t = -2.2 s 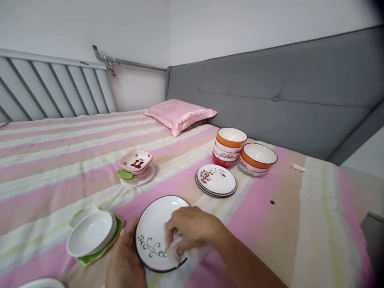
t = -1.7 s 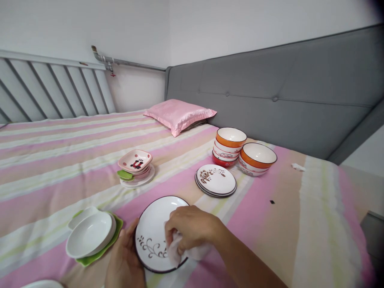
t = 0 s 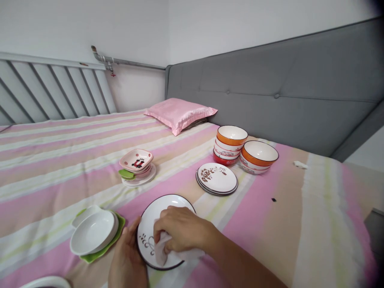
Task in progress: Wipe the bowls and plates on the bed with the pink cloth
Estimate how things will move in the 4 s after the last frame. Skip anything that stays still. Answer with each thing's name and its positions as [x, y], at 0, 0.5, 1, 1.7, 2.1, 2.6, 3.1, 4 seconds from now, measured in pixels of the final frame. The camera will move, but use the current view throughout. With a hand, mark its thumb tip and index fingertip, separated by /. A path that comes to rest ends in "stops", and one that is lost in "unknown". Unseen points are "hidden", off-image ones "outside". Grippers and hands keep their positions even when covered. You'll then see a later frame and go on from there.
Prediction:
pink cloth: [164, 249] [152, 232] [169, 212] [187, 265] [145, 230] [162, 208] [192, 237] [160, 214]
right hand: [164, 253]/[158, 242] [152, 230]/[149, 231] [172, 215]/[168, 215] [172, 265]/[164, 256] [147, 238]/[141, 233] [166, 214]/[160, 207] [182, 225]/[181, 222] [159, 222]/[157, 202]

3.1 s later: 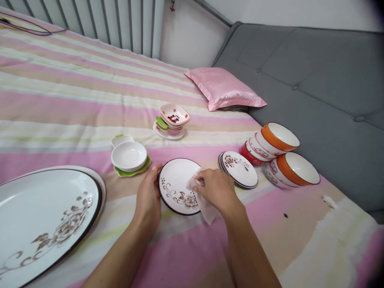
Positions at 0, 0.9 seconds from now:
pink cloth: [203, 198] [180, 167]
right hand: [198, 185]/[196, 183] [178, 173]/[180, 157]

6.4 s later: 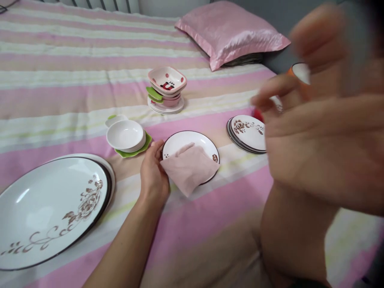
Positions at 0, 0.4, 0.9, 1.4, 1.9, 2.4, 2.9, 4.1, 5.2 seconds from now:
pink cloth: [189, 169] [180, 175] [170, 167] [187, 139] [174, 149] [181, 173] [213, 168] [187, 140] [178, 151]
left hand: [159, 140]/[165, 141] [157, 142]/[163, 141] [152, 142]/[161, 141] [147, 143]/[160, 142] stops

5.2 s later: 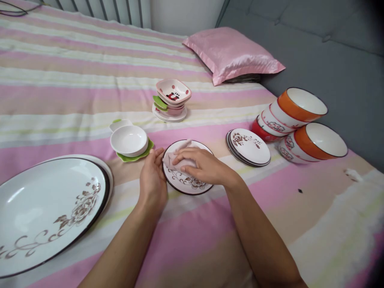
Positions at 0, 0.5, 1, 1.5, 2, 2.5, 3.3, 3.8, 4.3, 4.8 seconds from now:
pink cloth: [180, 158] [189, 184] [202, 156] [179, 149] [183, 185] [206, 158] [173, 169] [203, 184] [201, 151] [176, 149]
right hand: [183, 167]/[173, 166] [198, 190]/[192, 191] [205, 159]/[202, 156] [183, 156]/[174, 146] [192, 191]/[185, 189] [208, 160]/[204, 157] [177, 179]/[166, 174] [207, 188]/[200, 185] [201, 151]/[196, 148] [180, 162]/[168, 155]

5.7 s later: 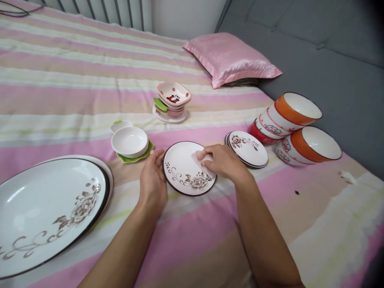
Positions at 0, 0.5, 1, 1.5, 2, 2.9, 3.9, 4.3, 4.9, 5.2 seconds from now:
pink cloth: [203, 158] [185, 147] [179, 167] [192, 172] [193, 164] [187, 168] [198, 157] [205, 191] [173, 172] [174, 159]
right hand: [206, 163]/[199, 160] [191, 152]/[182, 139] [187, 175]/[169, 168] [195, 172]/[182, 164] [199, 151]/[190, 144] [201, 172]/[193, 172] [199, 161]/[197, 155] [199, 192]/[195, 175] [180, 175]/[167, 167] [178, 159]/[169, 149]

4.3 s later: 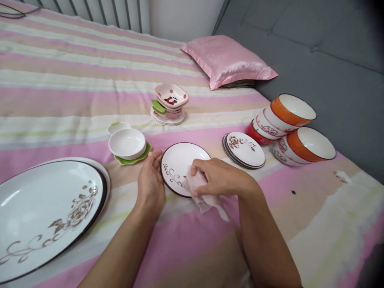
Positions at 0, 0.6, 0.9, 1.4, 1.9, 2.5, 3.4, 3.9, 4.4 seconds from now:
pink cloth: [203, 192] [171, 173] [172, 160] [192, 155] [207, 193] [177, 185] [188, 157] [207, 185] [191, 197]
right hand: [196, 193]/[193, 176] [178, 176]/[165, 169] [176, 160]/[167, 151] [194, 156]/[191, 149] [207, 183]/[199, 173] [184, 183]/[169, 180] [191, 155]/[186, 148] [210, 177]/[201, 169] [190, 193]/[179, 185]

